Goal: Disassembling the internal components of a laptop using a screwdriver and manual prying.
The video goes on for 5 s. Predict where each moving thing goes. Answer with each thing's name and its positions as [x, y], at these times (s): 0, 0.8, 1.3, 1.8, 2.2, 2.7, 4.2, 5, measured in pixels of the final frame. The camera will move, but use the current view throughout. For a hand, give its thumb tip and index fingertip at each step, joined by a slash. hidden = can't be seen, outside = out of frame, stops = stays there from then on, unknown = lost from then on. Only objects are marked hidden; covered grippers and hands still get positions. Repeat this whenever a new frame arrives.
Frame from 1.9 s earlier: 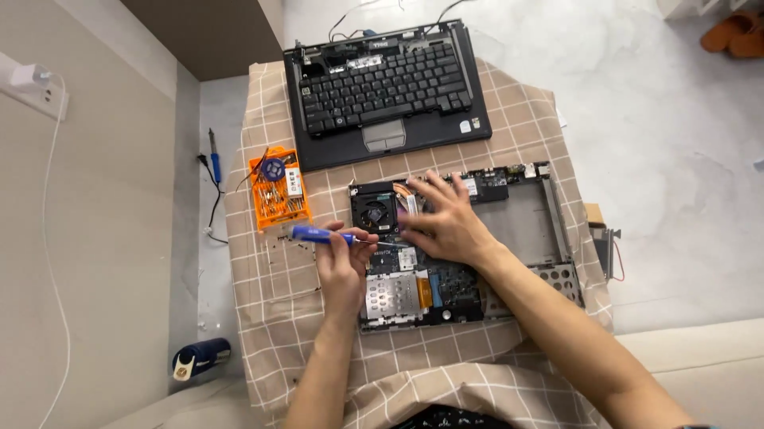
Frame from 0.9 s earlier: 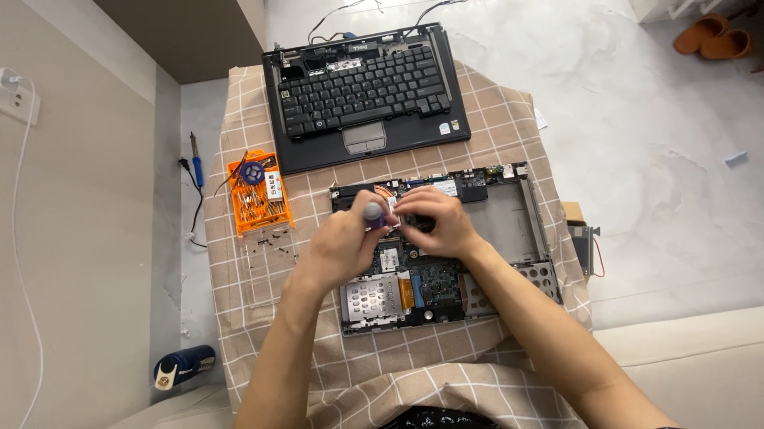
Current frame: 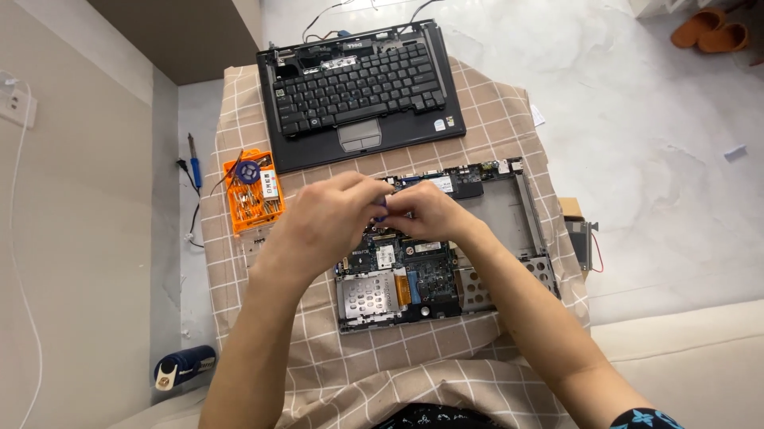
left hand: [378, 207]/[386, 195] [371, 190]/[365, 185] [366, 196]/[382, 200] [390, 188]/[364, 194] [385, 203]/[373, 192] [375, 216]/[402, 212] [380, 187]/[348, 201] [363, 223]/[383, 216]
right hand: [385, 219]/[393, 222] [364, 235]/[360, 179] [380, 201]/[376, 203] [371, 220]/[372, 218] [372, 232]/[364, 208] [380, 213]/[384, 215] [369, 224]/[367, 210] [372, 230]/[367, 218]

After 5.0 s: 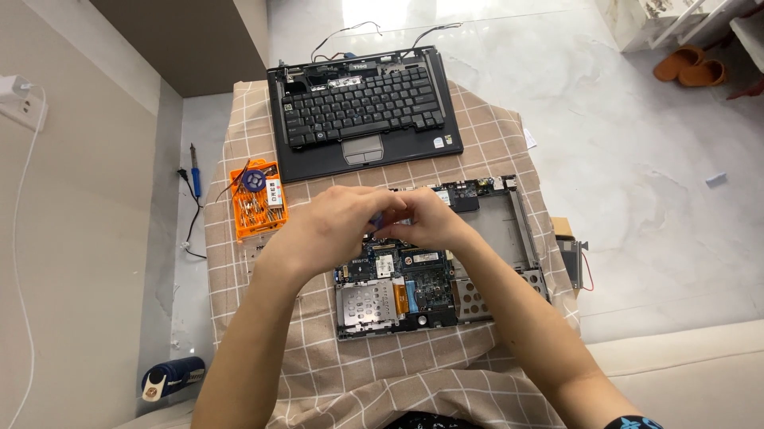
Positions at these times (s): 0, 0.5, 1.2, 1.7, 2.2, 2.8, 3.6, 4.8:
left hand: [371, 226]/[389, 220] [388, 223]/[395, 221] [394, 222]/[397, 212] [383, 221]/[380, 212] [371, 226]/[399, 219] [404, 205]/[385, 213] [418, 203]/[400, 214] [408, 206]/[415, 207]
right hand: [376, 236]/[372, 224] [372, 237]/[368, 212] [373, 230]/[386, 214] [371, 236]/[383, 214] [387, 226]/[385, 234] [417, 237]/[411, 230] [420, 237]/[416, 233] [411, 222]/[411, 236]

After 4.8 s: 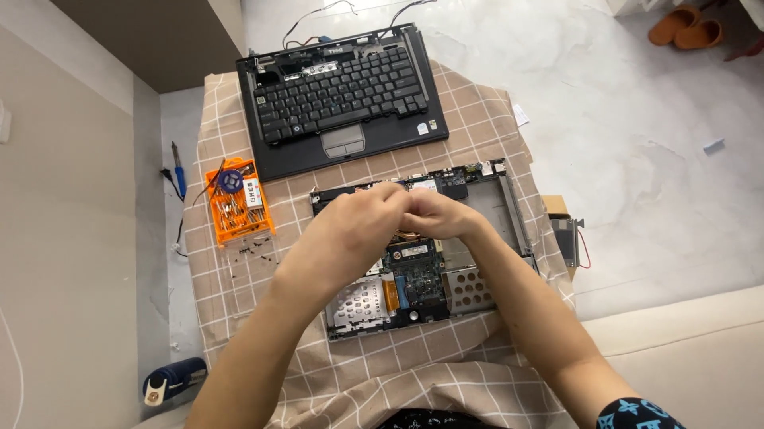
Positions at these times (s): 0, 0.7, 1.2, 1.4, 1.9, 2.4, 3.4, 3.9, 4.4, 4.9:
left hand: [384, 208]/[393, 206] [389, 215]/[398, 214] [399, 194]/[380, 203] [384, 195]/[371, 201] [397, 201]/[381, 206] [394, 214]/[400, 212] [376, 189]/[361, 196] [339, 165]/[344, 146] [354, 171]/[351, 157] [349, 174]/[344, 164]
right hand: [393, 219]/[395, 234] [397, 226]/[397, 227] [386, 232]/[391, 201] [383, 231]/[386, 215] [378, 245]/[380, 217] [389, 232]/[385, 226] [372, 222]/[374, 214] [353, 179]/[341, 162] [358, 183]/[347, 166] [354, 186]/[338, 167]

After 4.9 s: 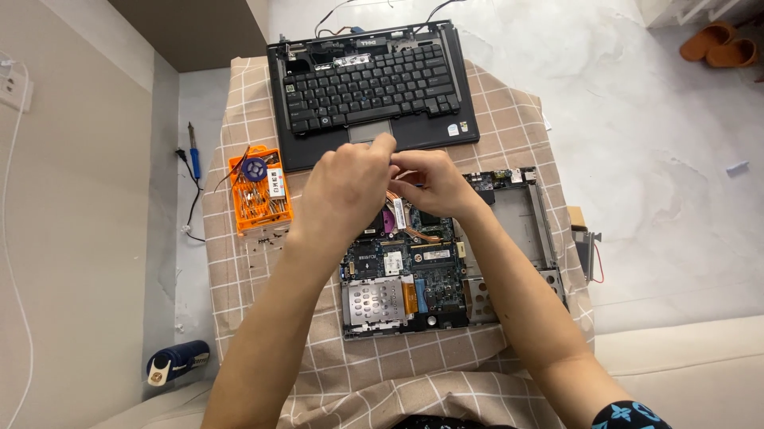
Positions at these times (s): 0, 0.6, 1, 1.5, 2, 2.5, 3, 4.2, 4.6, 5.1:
blue-handled screwdriver: [392, 170] [370, 161] [387, 158] hidden hidden hidden hidden hidden hidden hidden
left hand: [384, 173]/[381, 163] [379, 170]/[363, 157] [395, 170]/[375, 157] [388, 149]/[372, 158] [385, 169]/[394, 151] [365, 144]/[355, 156] [359, 184]/[376, 188] [359, 147]/[350, 162] [365, 168]/[374, 167] [379, 152]/[364, 144]
right hand: [386, 185]/[371, 164] [385, 181]/[365, 172] [388, 174]/[388, 173] [374, 191]/[381, 149] [371, 171]/[367, 173] [363, 183]/[372, 145] [370, 177]/[374, 186] [368, 184]/[371, 168] [376, 175]/[376, 179] [372, 181]/[371, 177]

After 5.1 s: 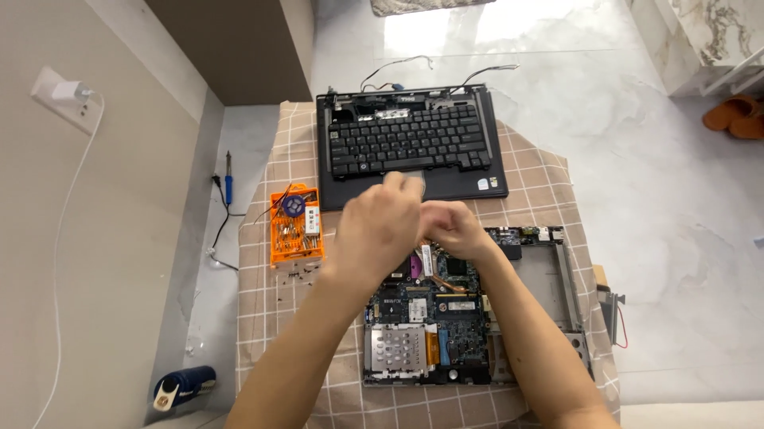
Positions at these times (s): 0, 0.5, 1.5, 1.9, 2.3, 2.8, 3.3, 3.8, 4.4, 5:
blue-handled screwdriver: hidden hidden [414, 225] [418, 228] [451, 207] [456, 226] [458, 227] [455, 217] [459, 221] [453, 223]
left hand: [422, 210]/[409, 202] [446, 193]/[405, 207] [399, 223]/[414, 219] [438, 195]/[393, 203] [452, 213]/[471, 188] [454, 228]/[471, 212] [452, 227]/[471, 214] [466, 220]/[454, 210] [488, 226]/[459, 219] [473, 224]/[456, 220]
right hand: [408, 233]/[408, 229] [414, 232]/[422, 225] [411, 222]/[403, 234] [409, 233]/[409, 222] [447, 220]/[439, 220] [452, 239]/[444, 230] [451, 238]/[444, 233] [442, 250]/[440, 237] [448, 239]/[451, 232] [443, 240]/[446, 233]

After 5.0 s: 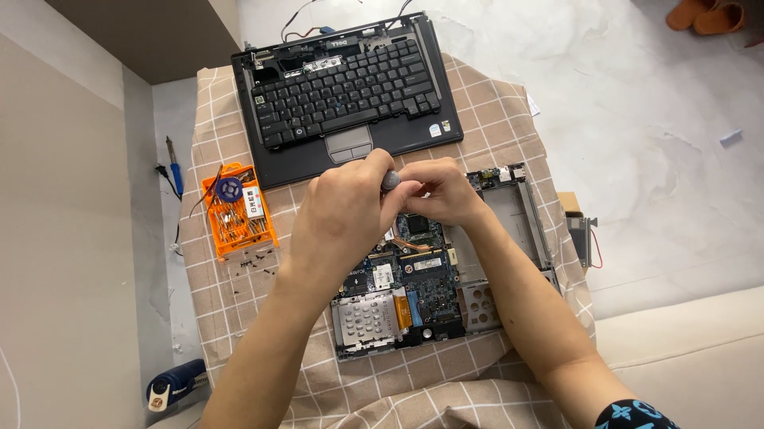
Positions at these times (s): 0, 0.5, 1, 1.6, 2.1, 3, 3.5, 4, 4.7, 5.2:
left hand: [407, 183]/[388, 180] [406, 188]/[397, 177] [390, 186]/[410, 192] [417, 152]/[369, 179] [394, 168]/[401, 174] [389, 180]/[394, 192] [409, 187]/[412, 155] [411, 184]/[389, 171] [399, 176]/[398, 174] [431, 180]/[425, 148]
right hand: [388, 202]/[389, 193] [388, 203]/[391, 195] [389, 208]/[389, 197] [376, 202]/[382, 183] [402, 177]/[392, 200] [394, 195]/[394, 204] [394, 191]/[399, 191] [396, 215]/[402, 186] [400, 191]/[390, 198] [409, 188]/[400, 186]

